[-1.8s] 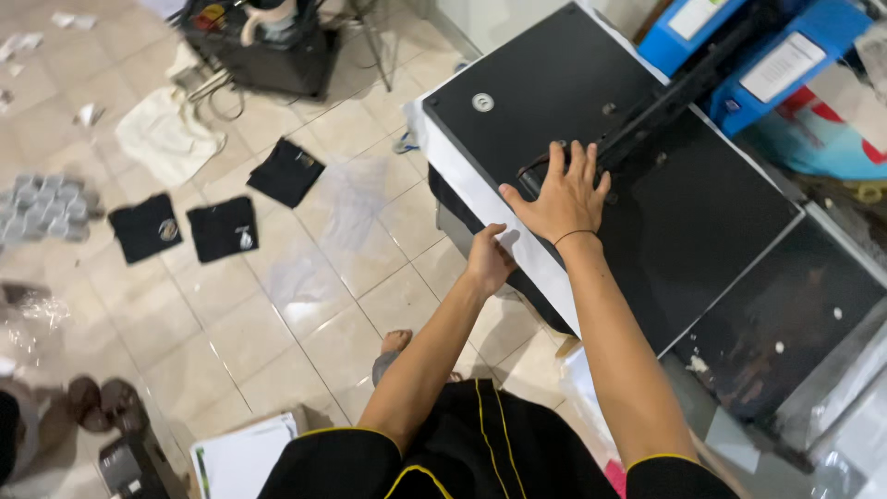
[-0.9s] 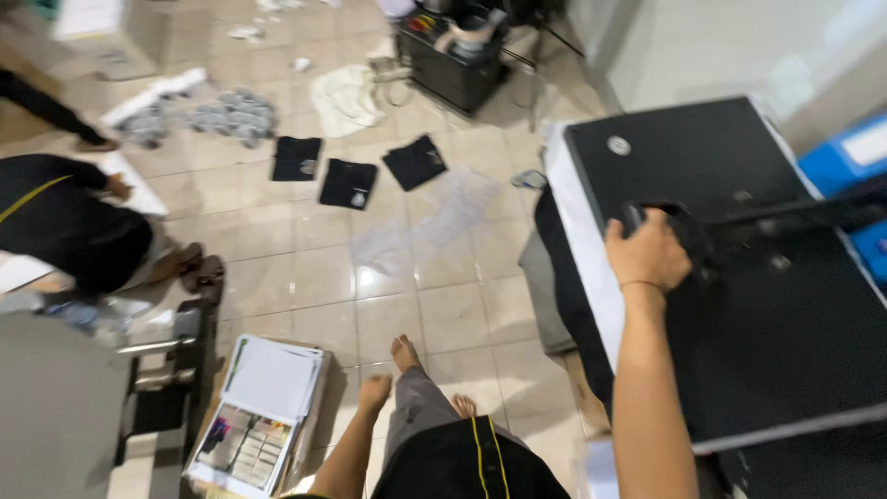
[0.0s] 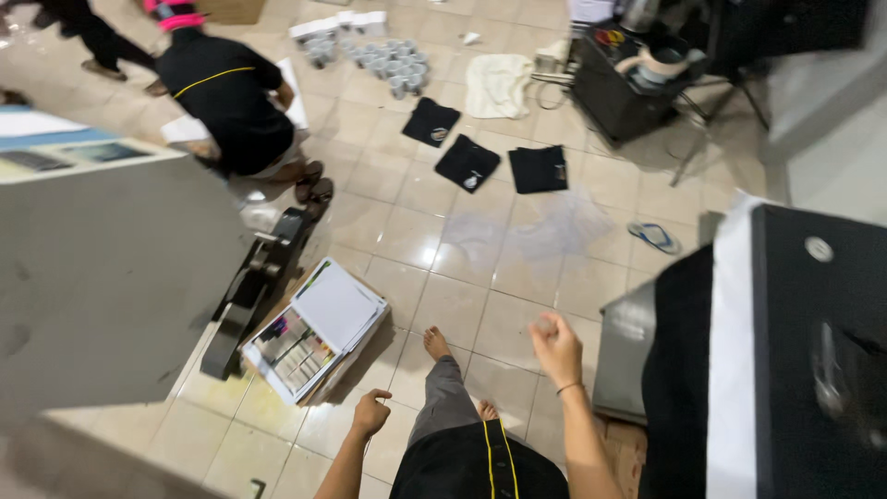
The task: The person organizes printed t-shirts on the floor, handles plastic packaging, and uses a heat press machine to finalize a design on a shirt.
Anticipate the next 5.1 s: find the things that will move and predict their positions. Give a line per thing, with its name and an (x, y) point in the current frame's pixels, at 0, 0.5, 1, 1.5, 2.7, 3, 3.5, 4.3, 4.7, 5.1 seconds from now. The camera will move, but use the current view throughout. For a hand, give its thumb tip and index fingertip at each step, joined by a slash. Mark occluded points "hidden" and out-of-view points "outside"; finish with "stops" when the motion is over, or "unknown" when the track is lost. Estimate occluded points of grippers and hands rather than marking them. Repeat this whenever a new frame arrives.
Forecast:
left hand: (377, 411)/(392, 398) (380, 494)/(386, 497) (372, 333)/(380, 328) (356, 337)/(367, 339) (448, 273)/(430, 260) (459, 292)/(462, 292) (466, 292)/(465, 292) stops
right hand: (532, 326)/(541, 317) (480, 345)/(477, 337) (481, 280)/(476, 279) (459, 250)/(454, 248) (506, 175)/(498, 172) (518, 200)/(519, 193) (518, 191)/(517, 184) (517, 187)/(516, 179) stops

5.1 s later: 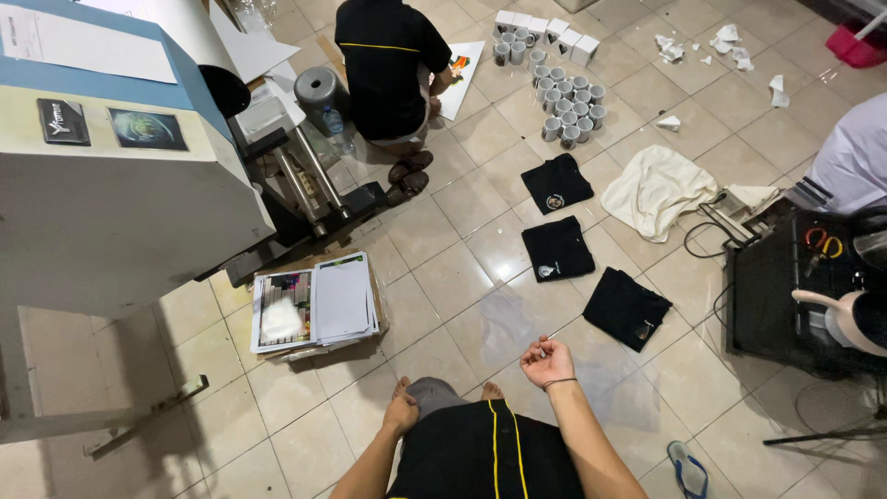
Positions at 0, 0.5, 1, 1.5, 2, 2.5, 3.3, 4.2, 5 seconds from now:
left hand: (417, 405)/(420, 402) (415, 403)/(416, 398) (467, 301)/(470, 264) (486, 310)/(493, 258) (464, 306)/(480, 246) (450, 320)/(478, 251) (425, 365)/(505, 412) (482, 423)/(509, 313) (401, 374)/(393, 370)
right hand: (539, 347)/(545, 337) (532, 305)/(538, 296) (492, 290)/(475, 270) (464, 305)/(467, 259) (448, 300)/(437, 237) (455, 315)/(448, 238) (517, 448)/(404, 360) (428, 353)/(402, 334) (536, 338)/(556, 335)

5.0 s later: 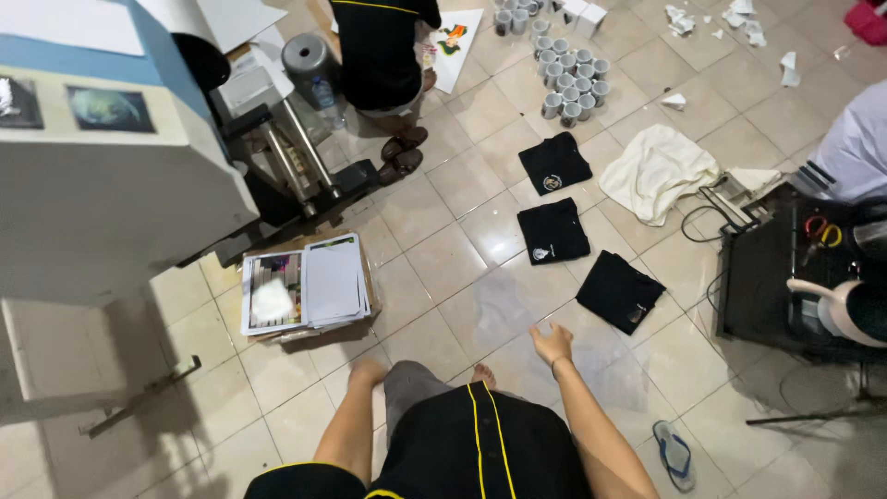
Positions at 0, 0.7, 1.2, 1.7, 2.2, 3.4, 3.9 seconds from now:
left hand: (390, 359)/(382, 354) (437, 267)/(429, 244) (537, 208)/(542, 197) (551, 222)/(558, 210) (554, 230)/(562, 219) (581, 416)/(585, 420) outside
right hand: (526, 324)/(546, 319) (552, 362)/(573, 361) (557, 238)/(578, 229) (555, 240)/(574, 238) (556, 239)/(572, 237) (559, 441)/(562, 447) outside

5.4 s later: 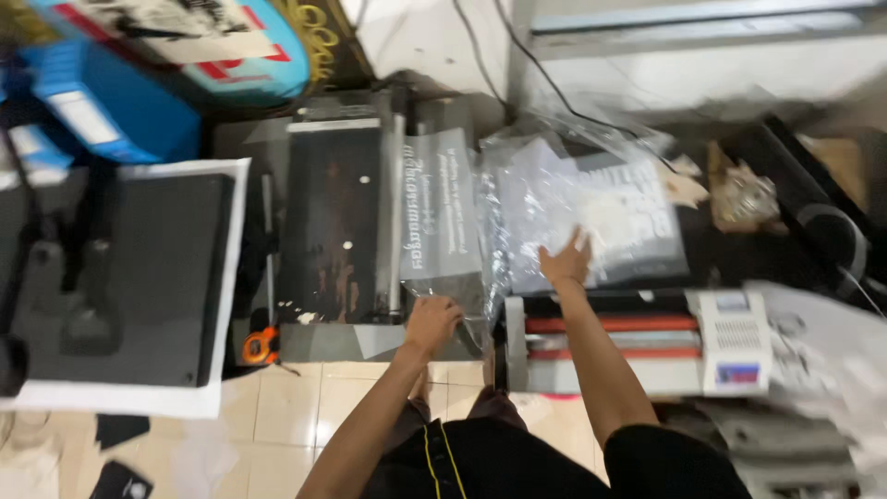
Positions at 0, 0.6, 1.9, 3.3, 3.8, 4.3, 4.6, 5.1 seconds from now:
large clear plastic sheet: (534, 208) (503, 193) (304, 223) outside outside outside outside outside
left hand: (457, 317)/(459, 311) (419, 248)/(421, 244) (148, 279)/(106, 272) outside outside outside outside outside
right hand: (540, 248)/(579, 225) (562, 244)/(580, 233) (410, 213)/(457, 137) outside outside outside outside (113, 424)/(116, 421)

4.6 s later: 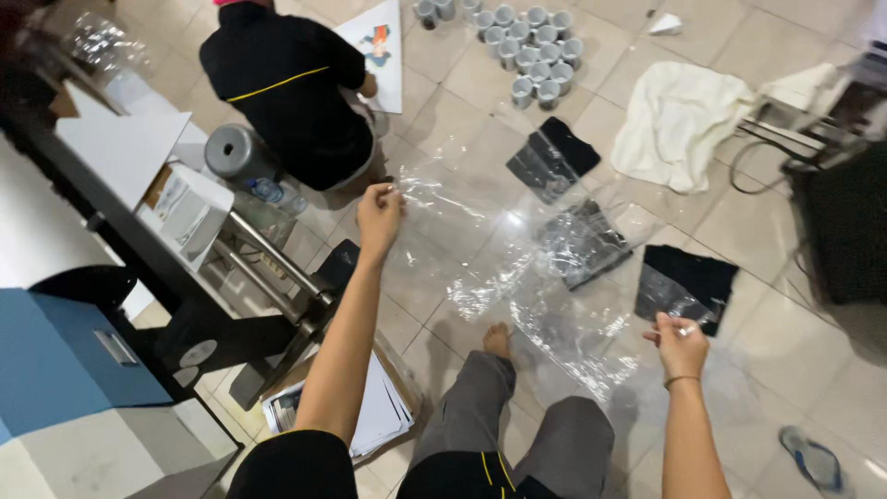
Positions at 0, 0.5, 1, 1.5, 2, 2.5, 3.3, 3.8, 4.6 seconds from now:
large clear plastic sheet: (527, 263) (563, 246) (557, 241) (548, 231) (531, 231) (562, 222) (603, 244) (642, 234) (633, 231)
left hand: (399, 195)/(397, 189) (456, 218)/(456, 220) (497, 252)/(493, 249) (519, 285)/(524, 279) (471, 286)/(475, 282) (463, 254)/(462, 252) (567, 282)/(568, 278) (495, 231)/(501, 229) (515, 291)/(506, 279)
right hand: (657, 315)/(666, 319) (675, 299)/(677, 301) (638, 269)/(670, 275) (564, 266)/(580, 230) (561, 233)/(566, 227) (691, 237)/(729, 254) (610, 264)/(613, 258) (739, 283)/(732, 278) (611, 289)/(630, 294)

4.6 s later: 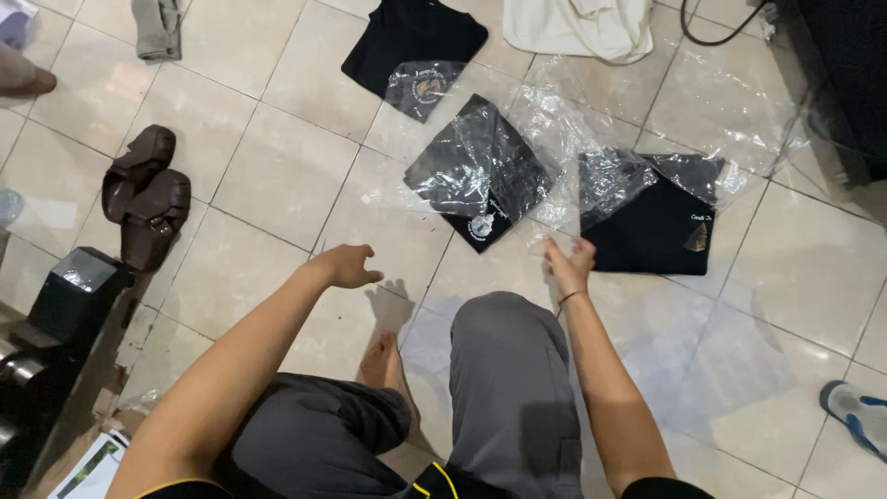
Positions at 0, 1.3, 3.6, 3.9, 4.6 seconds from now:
left hand: (380, 274)/(368, 256) (285, 127)/(294, 127) outside outside outside
right hand: (543, 236)/(574, 238) (410, 184)/(420, 175) outside outside outside

